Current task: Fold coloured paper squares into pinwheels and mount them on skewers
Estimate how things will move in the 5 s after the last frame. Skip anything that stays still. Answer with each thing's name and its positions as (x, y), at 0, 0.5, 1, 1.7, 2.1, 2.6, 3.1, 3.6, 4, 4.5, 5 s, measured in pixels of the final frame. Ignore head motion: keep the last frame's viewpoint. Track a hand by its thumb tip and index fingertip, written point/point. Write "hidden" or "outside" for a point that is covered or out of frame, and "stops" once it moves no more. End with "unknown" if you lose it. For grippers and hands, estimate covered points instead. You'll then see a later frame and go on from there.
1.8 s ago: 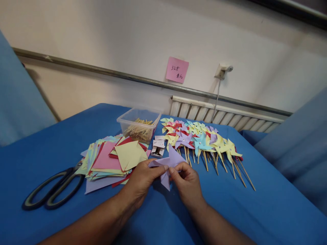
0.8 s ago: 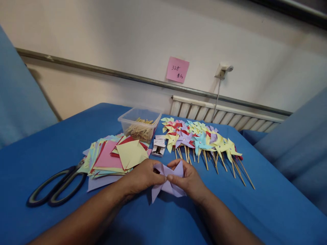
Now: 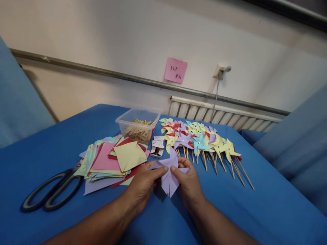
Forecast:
purple paper pinwheel: (169, 170) (166, 167) (158, 159) (163, 164) (164, 164) (165, 165) (165, 165) (165, 166) (164, 164) (165, 164) (167, 168)
left hand: (170, 168)/(169, 164) (166, 164)/(166, 160) (157, 156)/(157, 152) (165, 164)/(165, 162) (166, 164)/(166, 160) (167, 165)/(166, 160) (167, 165)/(166, 161) (168, 166)/(166, 161) (165, 163)/(165, 159) (166, 164)/(165, 159) (169, 167)/(167, 161)
right hand: (172, 166)/(175, 162) (174, 166)/(175, 160) (168, 176)/(168, 161) (168, 172)/(168, 178) (169, 169)/(173, 175) (170, 168)/(175, 174) (169, 169)/(173, 174) (168, 169)/(173, 175) (182, 161)/(178, 163) (184, 160)/(176, 161) (170, 169)/(173, 162)

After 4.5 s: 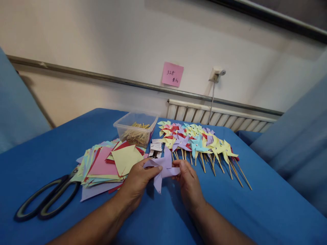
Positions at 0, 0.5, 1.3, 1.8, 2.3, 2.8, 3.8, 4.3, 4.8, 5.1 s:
purple paper pinwheel: (163, 167) (166, 171) (166, 177) (165, 182) (165, 182) (156, 170) (142, 149) (144, 148) (143, 149) (148, 152)
left hand: (164, 167)/(163, 162) (167, 170)/(165, 164) (167, 176)/(164, 176) (166, 183)/(162, 183) (164, 184)/(160, 182) unknown
right hand: (182, 163)/(174, 164) (168, 172)/(171, 165) (166, 177)/(170, 168) (164, 183)/(167, 172) (163, 182)/(167, 173) (168, 168)/(167, 170) (149, 156)/(148, 155) (152, 157)/(149, 154) unknown

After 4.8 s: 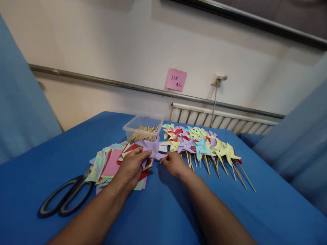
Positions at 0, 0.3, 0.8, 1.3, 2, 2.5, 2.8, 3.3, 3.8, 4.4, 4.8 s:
purple paper pinwheel: (153, 150) (157, 153) (158, 153) (159, 155) (160, 154) (160, 155) (160, 155) (160, 155) (167, 161) stops
small metal pin: hidden (164, 173) (165, 173) hidden hidden hidden hidden hidden (168, 165) stops
left hand: (154, 151)/(149, 152) (158, 154)/(154, 155) (159, 155)/(157, 156) (160, 156)/(158, 156) (160, 156)/(160, 156) (161, 157)/(160, 157) (161, 157)/(159, 158) (161, 157)/(158, 158) (169, 164)/(165, 166) stops

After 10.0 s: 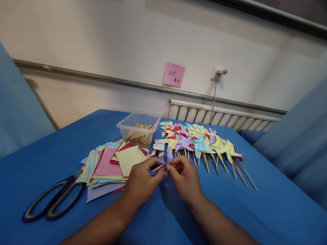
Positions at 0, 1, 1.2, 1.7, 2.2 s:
left hand: (163, 168)/(165, 168) (167, 164)/(165, 166) (167, 164)/(166, 167) (169, 164)/(167, 163) (164, 162)/(162, 161)
right hand: (168, 167)/(171, 164) (166, 165)/(166, 159) (166, 165)/(166, 160) (167, 164)/(167, 163) (175, 162)/(174, 164)

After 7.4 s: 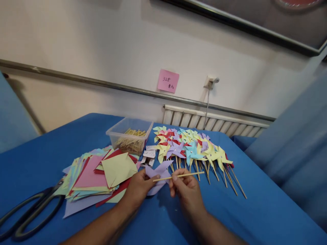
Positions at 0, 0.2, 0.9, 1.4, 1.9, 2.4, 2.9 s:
wooden skewer: (178, 176) (180, 192) (189, 202) (153, 225) (160, 229) (161, 225) (162, 224)
left hand: (162, 176)/(159, 175) (161, 177)/(158, 178) (157, 175)/(155, 174) (155, 173)/(153, 171) (158, 177)/(156, 174) (160, 180)/(159, 178) (160, 180)/(158, 178)
right hand: (173, 175)/(173, 178) (164, 190)/(158, 191) (170, 198)/(162, 190) (146, 227)/(142, 235) (154, 206)/(156, 212) (158, 196)/(158, 202) (158, 197)/(159, 205)

